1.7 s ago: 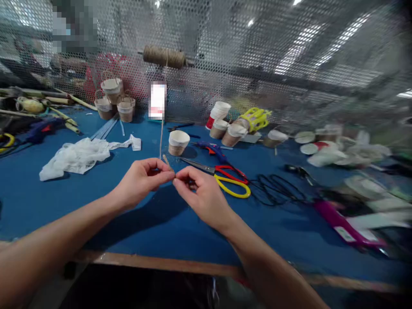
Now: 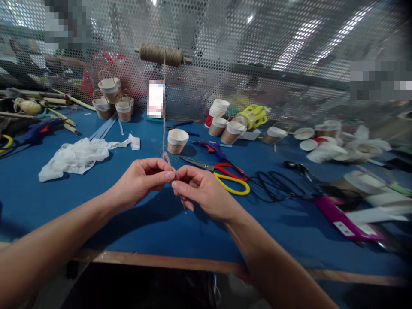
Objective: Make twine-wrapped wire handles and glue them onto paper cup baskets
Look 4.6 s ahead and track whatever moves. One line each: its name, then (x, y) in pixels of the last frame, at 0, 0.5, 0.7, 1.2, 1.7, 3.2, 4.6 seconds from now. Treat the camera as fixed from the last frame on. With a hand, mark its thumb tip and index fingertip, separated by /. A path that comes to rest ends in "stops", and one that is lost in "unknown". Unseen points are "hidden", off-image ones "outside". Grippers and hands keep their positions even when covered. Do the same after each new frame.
twine-wrapped wire: (174, 179) (175, 176) (174, 176) (174, 177) (174, 175) (174, 175) (180, 214)
jute twine strand: (164, 146) (163, 146) (162, 146) (163, 146) (160, 146) (161, 146) (170, 157)
left hand: (175, 173)/(170, 174) (175, 172)/(169, 173) (175, 170)/(169, 173) (175, 172)/(169, 174) (174, 171)/(170, 172) (175, 172)/(172, 171) (182, 187)/(172, 192)
right hand: (171, 182)/(173, 184) (172, 180)/(174, 183) (173, 178)/(175, 181) (171, 181)/(171, 184) (171, 179)/(174, 181) (173, 177)/(176, 181) (173, 254)/(166, 275)

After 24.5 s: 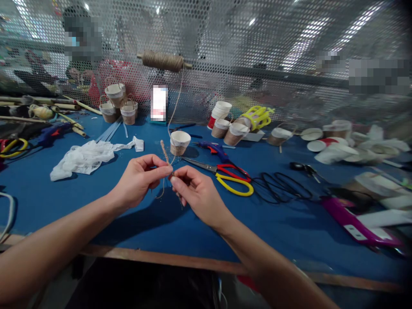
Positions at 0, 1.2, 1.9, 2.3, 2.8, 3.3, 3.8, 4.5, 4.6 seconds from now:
twine-wrapped wire: (172, 173) (174, 176) (177, 195) (177, 192) (175, 190) stops
jute twine strand: (170, 136) (170, 136) (169, 153) (164, 154) stops
left hand: (173, 168)/(163, 170) (176, 170)/(167, 173) (182, 186)/(175, 186) (180, 185)/(173, 188) (181, 188)/(170, 189) (181, 186)/(173, 186) stops
right hand: (171, 179)/(173, 182) (170, 179)/(175, 182) (178, 173)/(180, 178) (177, 172)/(181, 179) (174, 174)/(183, 181) (175, 172)/(180, 178) stops

